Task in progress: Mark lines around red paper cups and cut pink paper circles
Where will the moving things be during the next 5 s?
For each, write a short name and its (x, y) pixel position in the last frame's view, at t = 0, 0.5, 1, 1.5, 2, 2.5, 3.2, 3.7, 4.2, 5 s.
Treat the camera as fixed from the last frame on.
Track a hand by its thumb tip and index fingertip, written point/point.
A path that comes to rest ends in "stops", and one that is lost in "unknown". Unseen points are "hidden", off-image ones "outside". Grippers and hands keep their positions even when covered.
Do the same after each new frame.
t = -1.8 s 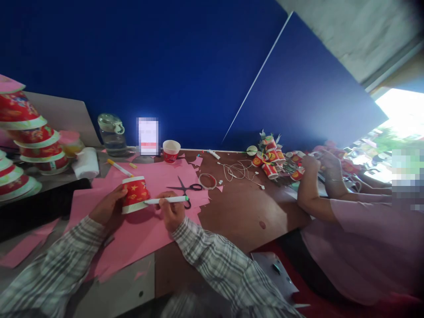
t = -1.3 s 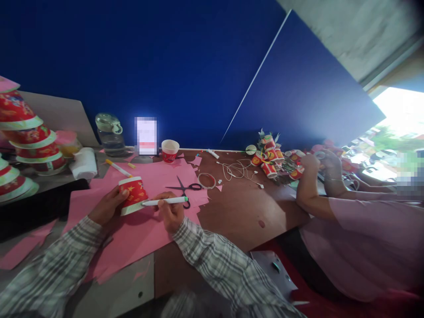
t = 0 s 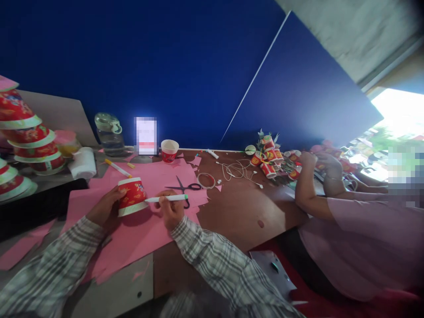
left hand: (127, 191)/(135, 184) (126, 191)/(134, 183) (124, 190)/(133, 180) (123, 188)/(135, 184) (128, 190)/(135, 184) (126, 189)/(135, 184) (128, 190)/(134, 184) (120, 185)/(134, 181) (121, 187)/(127, 178) (127, 190)/(132, 182)
right hand: (161, 197)/(156, 198) (162, 196)/(156, 198) (162, 196)/(157, 197) (159, 201)/(153, 201) (161, 197)/(156, 197) (163, 195)/(158, 197) (163, 194)/(159, 189) (156, 200)/(158, 187) stops

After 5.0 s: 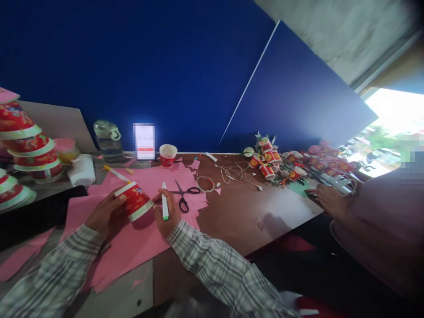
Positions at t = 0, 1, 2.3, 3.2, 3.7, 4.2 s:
white marker with green end: (164, 201) (165, 201) (170, 201) (166, 203) (170, 206) (165, 210)
left hand: (126, 196)/(131, 187) (125, 196)/(133, 189) (124, 196)/(130, 186) (121, 194)/(131, 186) (140, 208)/(133, 184) (142, 207)/(132, 184)
right hand: (156, 207)/(159, 191) (156, 208)/(160, 190) (164, 200)/(164, 190) (159, 203)/(158, 191) (162, 204)/(161, 193) (158, 207)/(152, 198)

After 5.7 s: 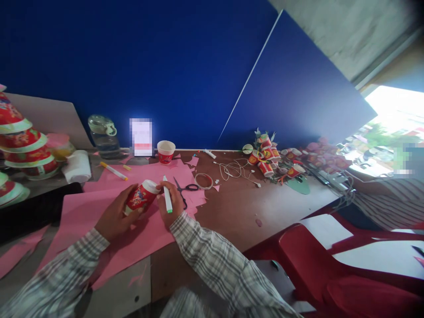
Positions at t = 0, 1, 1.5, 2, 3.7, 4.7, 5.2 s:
white marker with green end: (167, 195) (171, 192) (170, 193) (166, 195) (161, 208) (163, 205) (159, 208)
left hand: (141, 208)/(136, 185) (143, 212)/(135, 183) (148, 215)/(135, 183) (145, 211)/(140, 187) (140, 199)/(135, 186) (132, 200)/(135, 187) (133, 195)/(137, 186)
right hand: (161, 196)/(161, 183) (157, 196)/(168, 180) (156, 196)/(167, 179) (153, 203)/(162, 182) (151, 207)/(153, 191) (153, 203)/(152, 191) (150, 206)/(148, 194)

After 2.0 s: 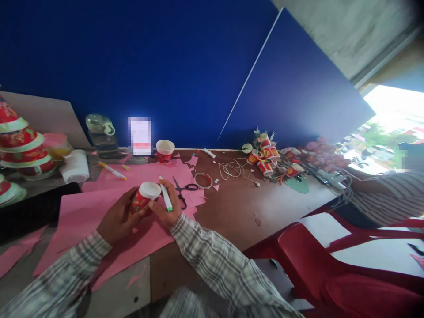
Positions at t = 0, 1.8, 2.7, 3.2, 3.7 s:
red patterned paper cup: (145, 198) (135, 192) (137, 195) stops
white marker with green end: (166, 195) (160, 209) (162, 205) (159, 208) (162, 208)
left hand: (144, 211)/(139, 187) (139, 199)/(133, 186) (131, 200)/(134, 187) (131, 195)/(136, 186) (130, 196)/(136, 186)
right hand: (152, 203)/(161, 182) (150, 208)/(152, 191) (152, 203)/(151, 191) (149, 207)/(147, 194) (152, 208)/(148, 194)

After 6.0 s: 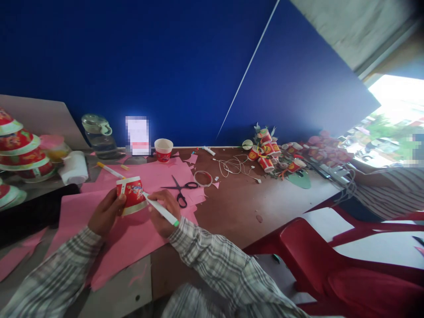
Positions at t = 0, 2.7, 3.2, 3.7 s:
white marker with green end: (162, 209) (166, 186) (171, 183) (180, 182)
right hand: (152, 206)/(148, 198) (159, 187)/(157, 190) (164, 186)/(162, 185) (167, 186)/(166, 181)

